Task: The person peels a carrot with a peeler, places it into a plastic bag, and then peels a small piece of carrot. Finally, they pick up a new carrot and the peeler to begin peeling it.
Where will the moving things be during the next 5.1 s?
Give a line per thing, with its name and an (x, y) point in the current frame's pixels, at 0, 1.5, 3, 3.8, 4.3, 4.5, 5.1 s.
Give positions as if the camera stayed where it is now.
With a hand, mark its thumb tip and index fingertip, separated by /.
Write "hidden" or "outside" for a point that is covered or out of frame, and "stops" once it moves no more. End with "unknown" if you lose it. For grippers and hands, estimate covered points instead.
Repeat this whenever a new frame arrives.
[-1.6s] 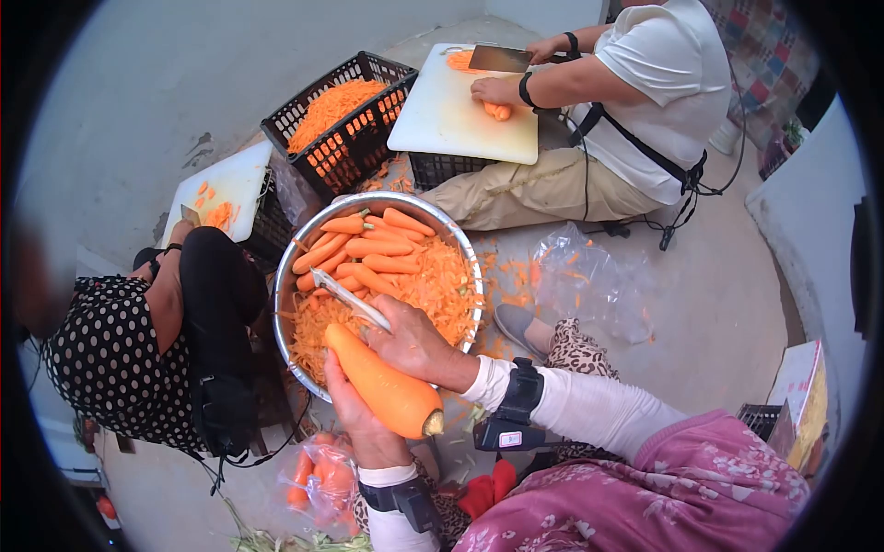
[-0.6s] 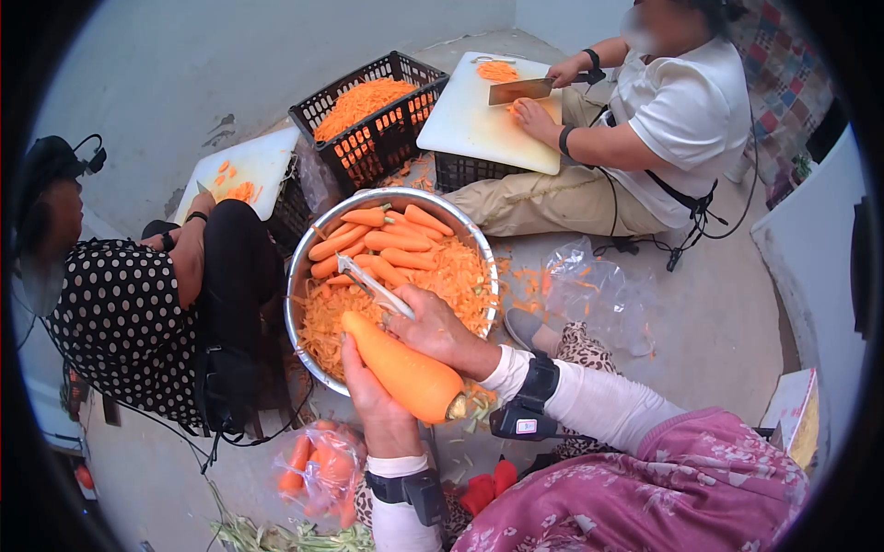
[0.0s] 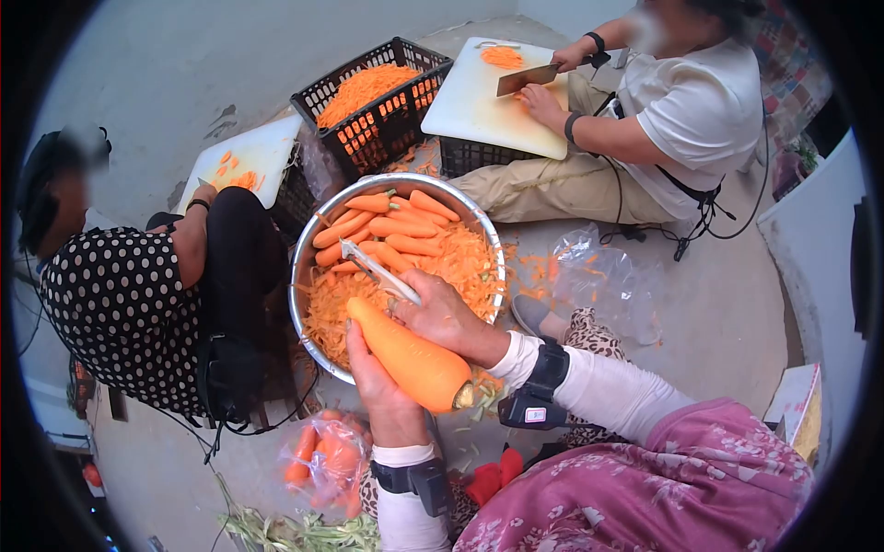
large peeled carrot: (410, 360) (358, 341) (357, 328) (327, 334) (308, 335) (297, 347) (329, 348)
white vegetable peeler: (381, 273) (375, 266) (369, 292) (360, 376) (378, 337) (394, 297) (359, 305)
left hand: (353, 319)/(378, 308) (292, 331)/(318, 310) (326, 317)/(339, 295) (289, 335)/(304, 314) (273, 338)/(284, 320) (264, 347)/(274, 334) (304, 334)/(313, 319)
right hand: (395, 304)/(395, 289) (387, 295)/(381, 297) (375, 328)/(375, 311) (388, 401)/(375, 374) (408, 359)/(410, 349) (419, 322)/(429, 310) (364, 345)/(370, 326)

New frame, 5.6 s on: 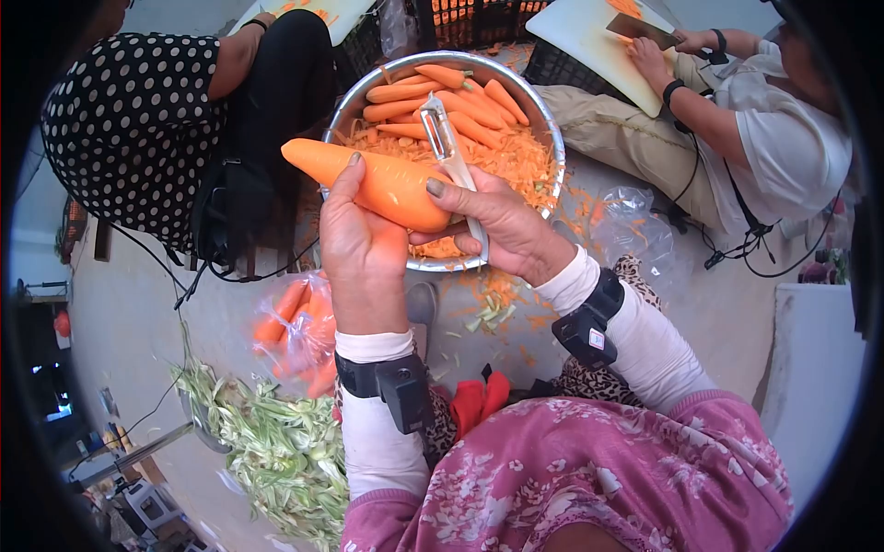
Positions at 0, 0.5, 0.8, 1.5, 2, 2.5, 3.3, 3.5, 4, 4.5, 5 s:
large peeled carrot: (376, 184) (383, 189) (394, 180) (406, 176) (406, 179) (402, 180) (408, 182) (407, 181) (417, 176) (417, 172) (403, 184)
white vegetable peeler: (452, 159) (449, 149) (458, 139) (468, 138) (464, 142) (458, 145) (458, 148) (459, 147) (461, 147) (465, 143) (449, 137)
left hand: (351, 158)/(362, 150) (352, 162)/(368, 154) (367, 156)/(380, 149) (379, 154)/(393, 147) (378, 155)/(395, 149) (375, 160)/(391, 152) (377, 162)/(397, 152) (378, 161)/(398, 152) (390, 156)/(409, 148) (381, 152)/(401, 146) (389, 156)/(412, 149)
right hand: (440, 183)/(418, 174) (432, 189)/(421, 180) (442, 181)/(433, 173) (455, 176)/(446, 168) (452, 179)/(446, 171) (446, 183)/(443, 173) (448, 186)/(445, 176) (450, 184)/(448, 175) (461, 179)/(460, 172) (467, 176)/(474, 165) (482, 185)/(482, 170)

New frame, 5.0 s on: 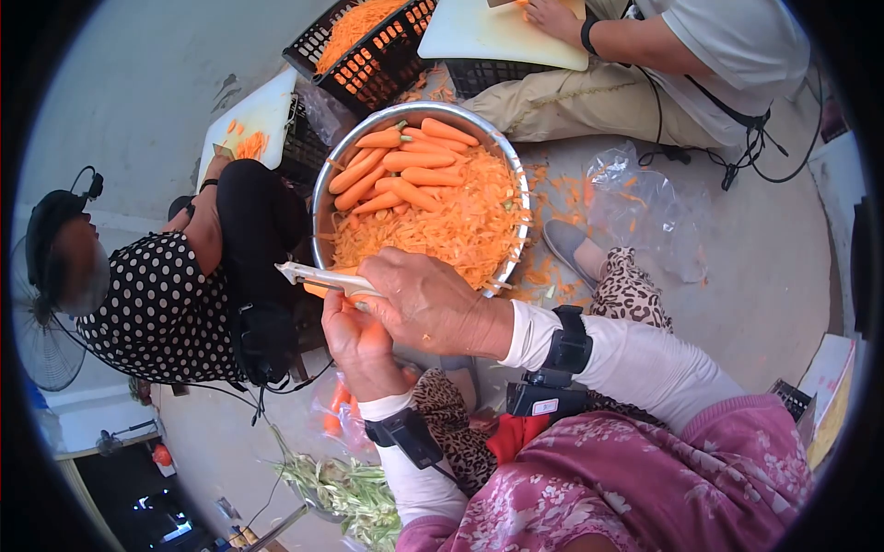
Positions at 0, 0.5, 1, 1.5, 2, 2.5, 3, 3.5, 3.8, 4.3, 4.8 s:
large peeled carrot: (352, 295) (397, 263) (418, 260) (410, 263) (409, 274) (386, 281) (373, 289) (371, 303) (372, 299) (376, 290) (375, 289)
white vegetable peeler: (331, 279) (331, 291) (328, 300) (318, 299) (321, 313) (310, 334) (577, 182) (595, 213) (625, 206) (696, 205) (656, 189)
clear, nearly empty plastic bag: (645, 207) (645, 207) (645, 207) (645, 207) (645, 207) (645, 207) (645, 207) (645, 207) (644, 202) (689, 223) (665, 229)
left hand: (330, 281)/(347, 263) (384, 297)/(375, 277) (407, 283)/(394, 261) (413, 290)/(400, 267) (396, 311)/(383, 287) (411, 317)/(400, 290) (349, 284)/(366, 269) (342, 296)/(355, 281) stops
right hand: (376, 301)/(374, 285) (374, 316)/(376, 295) (371, 324)/(378, 307) (360, 321)/(366, 308) (364, 332)/(372, 321) (363, 357)/(370, 331) (599, 206)/(595, 200) (615, 220)/(610, 212) (641, 221)/(639, 216) (684, 233)/(685, 226) (648, 214)/(652, 209)

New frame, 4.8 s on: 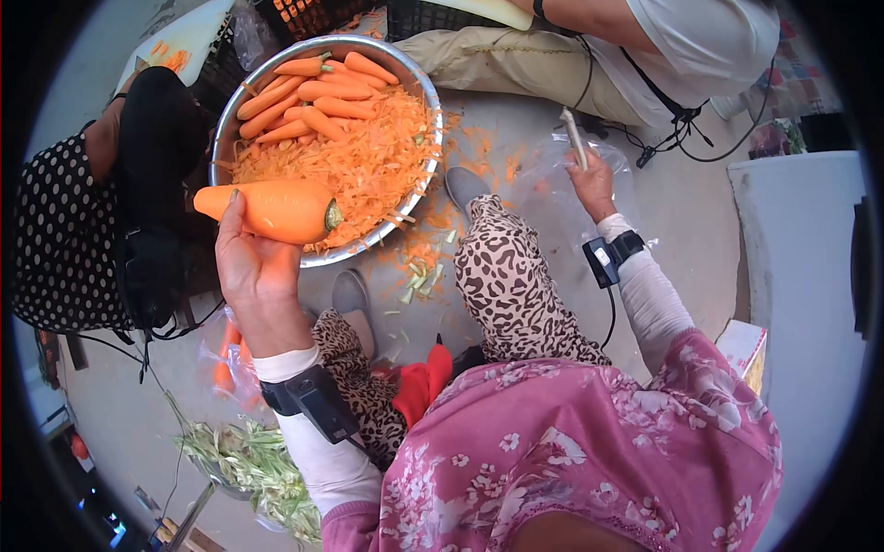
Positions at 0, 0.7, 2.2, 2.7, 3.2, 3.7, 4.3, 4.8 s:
large peeled carrot: (271, 210) (300, 199) (364, 111) stops
white vegetable peeler: (576, 141) (552, 162) (522, 145) (625, 166) (623, 230) (594, 253) (558, 201) (574, 210)
clear, nearly empty plastic bag: (580, 179) (586, 165) (599, 109) (567, 137) (569, 132) (549, 154) (550, 136) (553, 135)
small carrot piece: (510, 139) (510, 139) (510, 139) (551, 157) (539, 149) stops
left hand: (237, 193)/(252, 182) (282, 161)/(297, 156) (493, 155)/(484, 127) (477, 155)/(480, 155) (445, 153)/(445, 150) stops
right hand: (565, 162)/(569, 159) (554, 186)/(548, 169) (528, 162)/(523, 154) (604, 171)/(599, 167) (612, 220)/(606, 221) (585, 242)/(581, 241) (551, 212)/(549, 211) (562, 223)/(556, 224)

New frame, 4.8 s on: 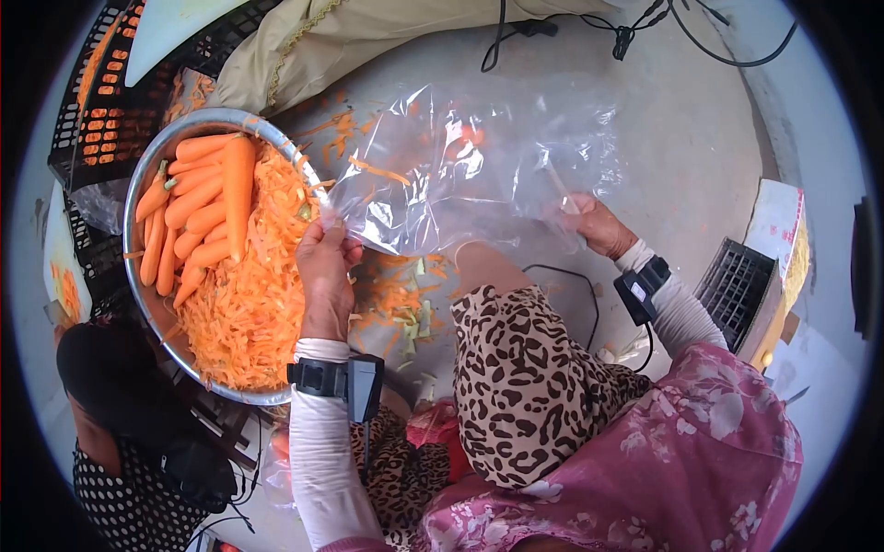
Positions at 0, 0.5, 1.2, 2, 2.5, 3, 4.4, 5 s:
white vegetable peeler: (559, 186) (528, 220) (567, 217) hidden hidden hidden (602, 276) (599, 236)
clear, nearly empty plastic bag: (472, 168) (465, 179) (484, 178) (480, 174) (484, 169) (483, 169) (491, 178) (505, 177)
left hand: (338, 221)/(341, 212) (340, 220)/(344, 213) (356, 222)/(350, 203) (459, 200)/(477, 183) (484, 209)/(500, 188) (492, 211)/(508, 194) (487, 205)/(495, 194) (445, 160)/(449, 147)
right hand: (550, 217)/(542, 215) (518, 230)/(506, 216) (558, 234)/(556, 206) (549, 251)/(549, 238) (555, 246)/(547, 250) (552, 249)/(541, 243) (585, 268)/(573, 257) (587, 271)/(582, 260)

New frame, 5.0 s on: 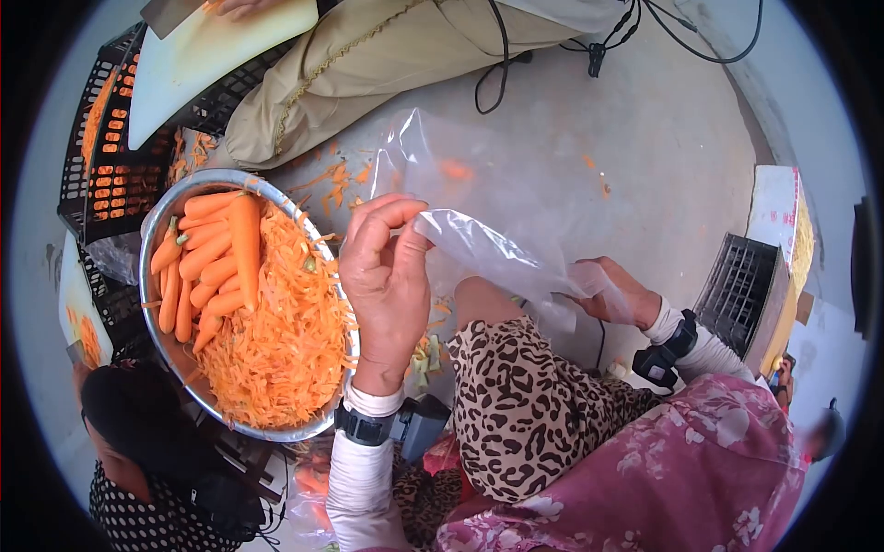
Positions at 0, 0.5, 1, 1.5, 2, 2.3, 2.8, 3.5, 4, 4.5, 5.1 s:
white vegetable peeler: (584, 262) (572, 222) (585, 213) (529, 230) (563, 281) (589, 264) (611, 215) (557, 252) (541, 255) (527, 258) (437, 180)
clear, nearly empty plastic bag: (483, 221) (466, 174) (461, 165) (455, 179) (468, 212) (495, 187) (484, 176) (490, 195) (485, 207) stops
left hand: (420, 219)/(422, 207) (354, 172)/(360, 166) (338, 186)/(347, 185) (341, 196)/(352, 193) (343, 198)/(352, 194) (350, 205)/(361, 200) (363, 212)/(375, 207) (384, 217)/(395, 212) (461, 266)/(472, 261) (449, 259)/(457, 254) (500, 289)/(506, 274)
right hand: (578, 296)/(572, 285) (576, 234)/(566, 227) (579, 218)/(565, 201) (530, 248)/(511, 230) (570, 292)/(556, 292) (616, 268)/(599, 262) (600, 247)/(587, 233) (559, 256)/(539, 241) (521, 248)/(510, 234) (523, 239)/(505, 228) (469, 230)/(457, 222)

